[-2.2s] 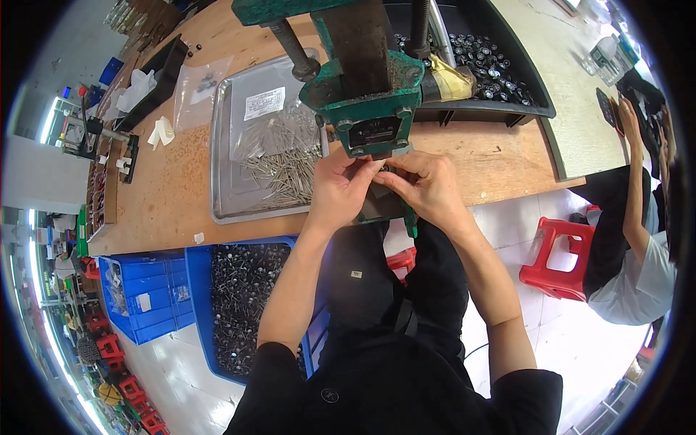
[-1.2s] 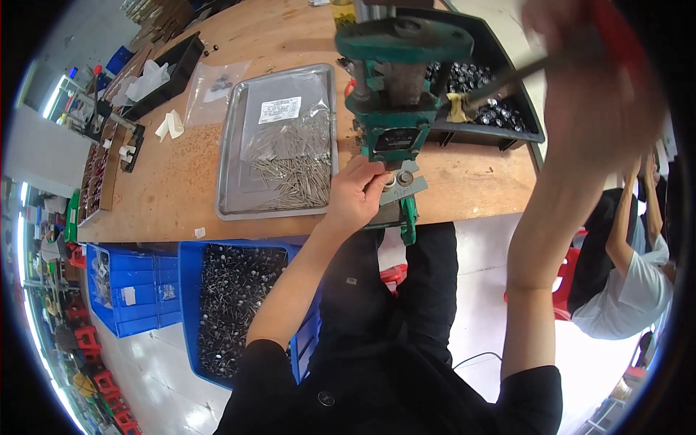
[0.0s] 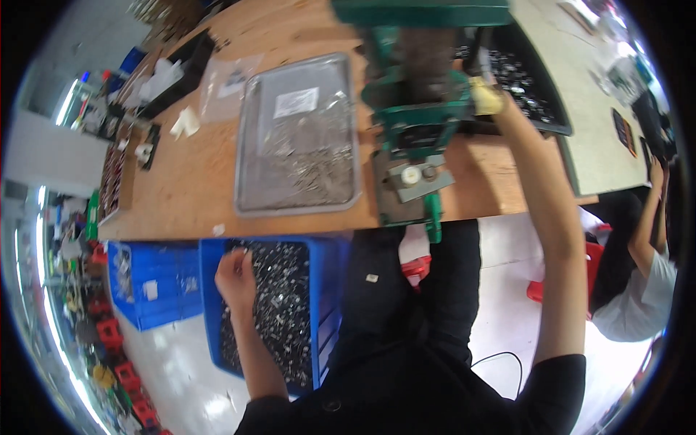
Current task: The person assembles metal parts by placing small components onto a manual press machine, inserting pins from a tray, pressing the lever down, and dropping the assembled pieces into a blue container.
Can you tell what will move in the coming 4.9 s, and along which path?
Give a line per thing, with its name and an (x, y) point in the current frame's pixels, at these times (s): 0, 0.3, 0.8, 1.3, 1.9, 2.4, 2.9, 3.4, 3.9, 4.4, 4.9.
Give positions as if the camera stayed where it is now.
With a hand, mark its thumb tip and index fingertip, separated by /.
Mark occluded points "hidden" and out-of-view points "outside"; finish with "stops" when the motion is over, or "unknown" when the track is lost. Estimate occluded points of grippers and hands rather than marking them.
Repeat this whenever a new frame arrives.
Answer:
steel press lever with red grip: (484, 60) (484, 60) (484, 60) (484, 60) (484, 60) (484, 60) (484, 60) (515, 181) (460, 41) stops
thin metal pin: hidden hidden hidden (370, 162) (398, 168) (401, 169) (411, 167) hidden hidden hidden hidden
left hand: (249, 254)/(245, 253) (265, 187)/(264, 185) (268, 191)/(265, 191) (374, 163)/(370, 159) (395, 165)/(397, 152) (399, 168)/(398, 158) (411, 172)/(406, 168) (405, 174)/(397, 169) (364, 194)/(359, 192) (248, 249)/(247, 248) (263, 197)/(265, 194)
right hand: (454, 72)/(444, 69) (434, 80)/(426, 76) (433, 76)/(432, 66) (401, 183)/(404, 168) (402, 183)/(404, 168) (405, 185)/(407, 169) (585, 0)/outside (515, 323)/(509, 323) outside (452, 76)/(452, 70) (412, 177)/(413, 160)

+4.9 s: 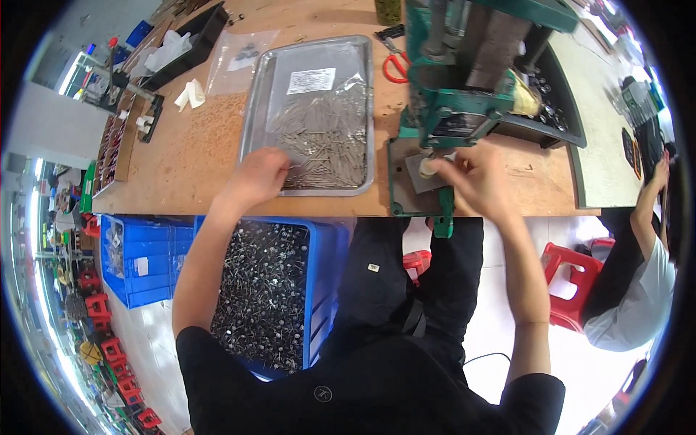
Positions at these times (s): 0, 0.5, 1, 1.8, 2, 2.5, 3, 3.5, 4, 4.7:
steel press lever with red grip: (523, 45) (522, 46) (522, 46) (617, 132) (550, 198) (604, 50) hidden hidden hidden hidden
thin metal pin: hidden (421, 154) (426, 157) (437, 158) hidden hidden hidden hidden hidden hidden
thin metal pin: hidden hidden hidden hidden hidden hidden hidden hidden (312, 132) (422, 155)
left hand: (278, 169)/(280, 167) (418, 157)/(416, 153) (428, 158)/(425, 151) (437, 161)/(430, 157) (432, 165)/(425, 158) (411, 174)/(406, 171) (253, 248)/(250, 249) (299, 158)/(301, 153) (308, 140)/(309, 131) (420, 149)/(423, 139)
right hand: (438, 168)/(442, 151) (425, 176)/(431, 161) (428, 177)/(434, 157) unknown

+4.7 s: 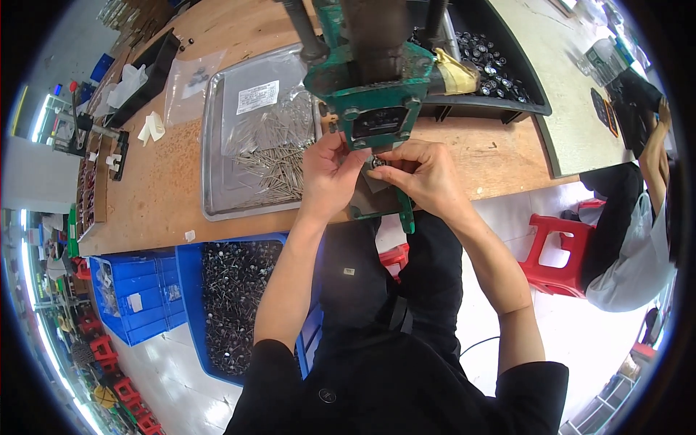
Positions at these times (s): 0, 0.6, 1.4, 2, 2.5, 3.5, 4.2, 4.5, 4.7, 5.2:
steel press lever with red grip: hidden (450, 31) (565, 92) (549, 107) (443, 20) stops
small round black metal cap: hidden hidden hidden hidden hidden (386, 140) (377, 163) stops
thin metal pin: (371, 154) (384, 157) (390, 154) (385, 153) hidden hidden hidden hidden hidden hidden
left hand: (368, 149)/(369, 138) (382, 162)/(378, 149) (390, 160)/(381, 153) (383, 166)/(377, 161) (245, 267)/(242, 268) (258, 167)/(260, 160) (369, 155)/(371, 142) (372, 155)/(375, 141) (374, 155)/(376, 144) (382, 158)/(373, 160)
right hand: (378, 172)/(380, 157) (418, 151)/(401, 118) unknown

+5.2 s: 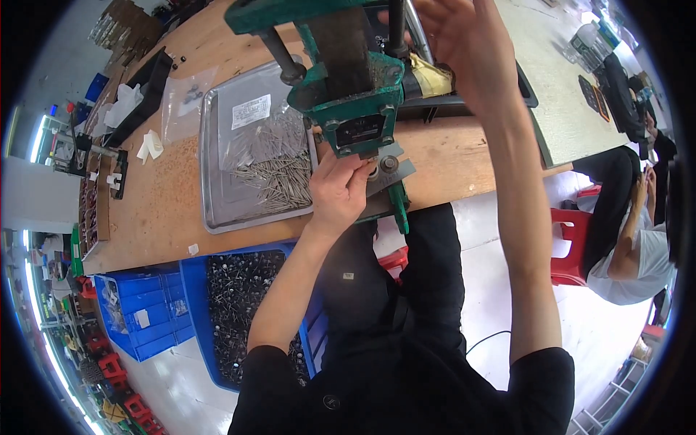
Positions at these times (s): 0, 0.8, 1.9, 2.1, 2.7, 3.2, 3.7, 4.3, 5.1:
steel press lever with red grip: (415, 27) (482, 174) hidden hidden (427, 31) (427, 31) (427, 31) (491, 8) (486, 25)
thin metal pin: hidden hidden hidden hidden (276, 161) (366, 157) (372, 161) stops
left hand: (373, 162)/(364, 165) (376, 164)/(372, 158) (236, 206)/(234, 202) (247, 190)/(247, 185) (279, 169)/(276, 161) (360, 156)/(363, 145) (372, 168)/(371, 152) (378, 165)/(373, 158) (378, 167)/(370, 163)
right hand: outside (492, 321)/(490, 310) (423, 56)/(423, 51) (424, 89)/(423, 83) (374, 177)/(374, 167) (375, 179)/(374, 164) (400, 152)/(380, 122) unknown

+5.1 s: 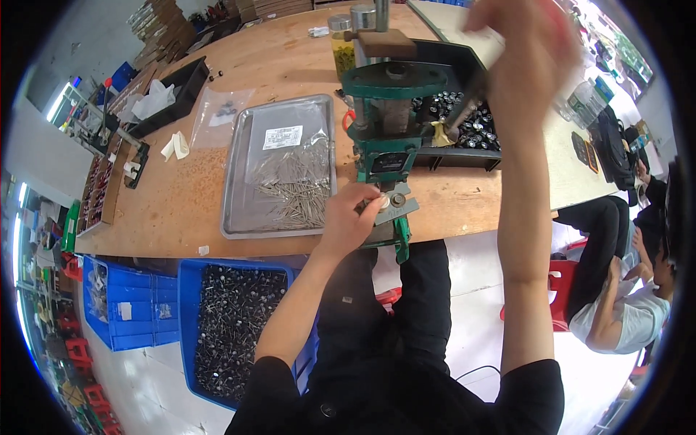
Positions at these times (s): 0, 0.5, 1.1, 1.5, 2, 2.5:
steel press lever with red grip: (472, 96) hidden hidden hidden hidden (435, 93)
thin metal pin: hidden hidden hidden (260, 205) (307, 200) (371, 195)
left hand: (382, 203)/(376, 199) (232, 293)/(228, 294) (264, 216)/(262, 214) (253, 204)/(253, 201) (248, 211)/(247, 207) (367, 199)/(367, 193)
right hand: (488, 3)/outside (419, 120)/(422, 115) (393, 186)/(387, 182) (382, 206)/(385, 196) (379, 208)/(382, 199) (377, 210)/(379, 198)

